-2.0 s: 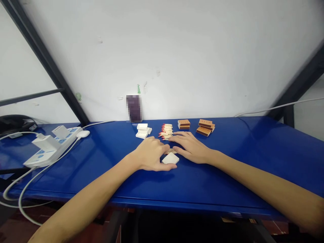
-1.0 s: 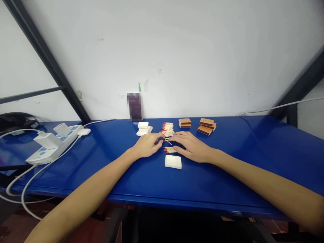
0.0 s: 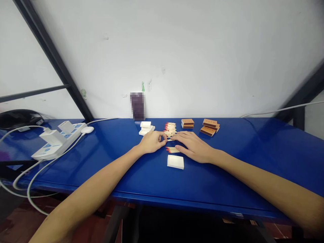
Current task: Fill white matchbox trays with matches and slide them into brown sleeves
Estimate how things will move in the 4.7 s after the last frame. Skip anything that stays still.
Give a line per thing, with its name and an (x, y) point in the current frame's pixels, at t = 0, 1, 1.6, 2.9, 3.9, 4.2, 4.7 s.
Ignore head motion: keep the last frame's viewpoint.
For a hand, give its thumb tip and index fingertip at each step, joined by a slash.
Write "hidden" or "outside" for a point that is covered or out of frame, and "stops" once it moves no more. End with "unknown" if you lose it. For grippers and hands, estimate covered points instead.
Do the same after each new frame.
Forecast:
left hand: (166, 141)/(166, 142) (162, 140)/(166, 140) (163, 140)/(166, 139) (165, 139)/(167, 139) (162, 138)/(168, 140) (159, 136)/(167, 134) (161, 138)/(168, 135)
right hand: (176, 146)/(169, 142) (177, 146)/(170, 142) (176, 146)/(170, 144) (180, 142)/(178, 141) (180, 143)/(178, 145) (178, 143)/(172, 137) (178, 145)/(170, 138)

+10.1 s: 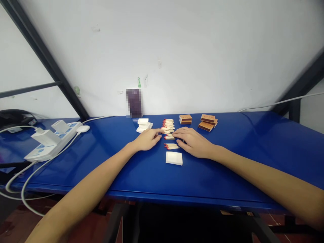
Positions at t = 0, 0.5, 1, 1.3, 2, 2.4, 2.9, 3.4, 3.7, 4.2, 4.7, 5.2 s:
left hand: (160, 137)/(165, 134) (161, 137)/(165, 134) (162, 137)/(165, 137) (163, 138)/(166, 135) (166, 139)/(166, 140) (164, 135)/(167, 137) (160, 136)/(164, 132) stops

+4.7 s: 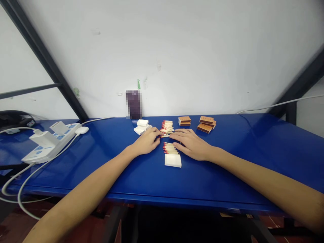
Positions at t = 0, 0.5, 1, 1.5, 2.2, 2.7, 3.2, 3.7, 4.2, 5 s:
right hand: (174, 144)/(168, 139) (173, 146)/(165, 139) (173, 145)/(166, 139) (173, 145)/(166, 141) (174, 145)/(167, 142) (173, 144)/(168, 140) (174, 144)/(168, 141) (175, 141)/(173, 143) (175, 142)/(170, 140) (173, 146)/(166, 140)

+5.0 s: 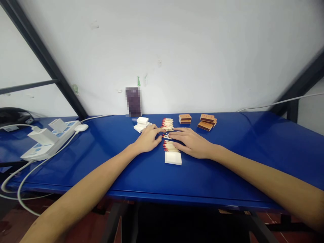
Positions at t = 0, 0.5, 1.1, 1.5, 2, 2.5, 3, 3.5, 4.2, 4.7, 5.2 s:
right hand: (173, 144)/(166, 138) (174, 144)/(166, 141) (175, 139)/(174, 141) (175, 140)/(173, 142) (174, 141)/(169, 137) (175, 141)/(171, 137) (174, 142)/(168, 135) (173, 143)/(168, 135) (174, 142)/(169, 134) (174, 141)/(168, 133) (173, 141)/(169, 135)

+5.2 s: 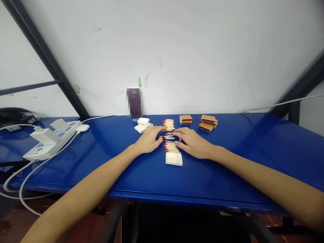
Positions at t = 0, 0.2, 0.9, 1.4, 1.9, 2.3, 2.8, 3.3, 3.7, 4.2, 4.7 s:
bunch of red-tipped matches: (171, 146) (171, 146) (171, 146) (171, 146) (171, 146) (171, 146) (171, 146) (171, 145) (170, 143) (169, 141) (167, 140)
left hand: (161, 136)/(167, 130) (161, 136)/(168, 130) (161, 136)/(167, 129) (160, 137)/(167, 131) (161, 138)/(169, 131) (161, 138)/(169, 131) (161, 136)/(166, 129) (167, 140)/(172, 134) (173, 152)/(174, 133) (168, 147)/(173, 133) (168, 145)/(173, 135)
right hand: (174, 142)/(169, 136) (174, 143)/(169, 136) (175, 143)/(169, 135) (174, 143)/(170, 136) (174, 142)/(170, 136) (174, 143)/(169, 136) (174, 143)/(167, 134) (175, 143)/(166, 137) (173, 150)/(167, 137) (170, 150)/(165, 138) (169, 144)/(164, 140)

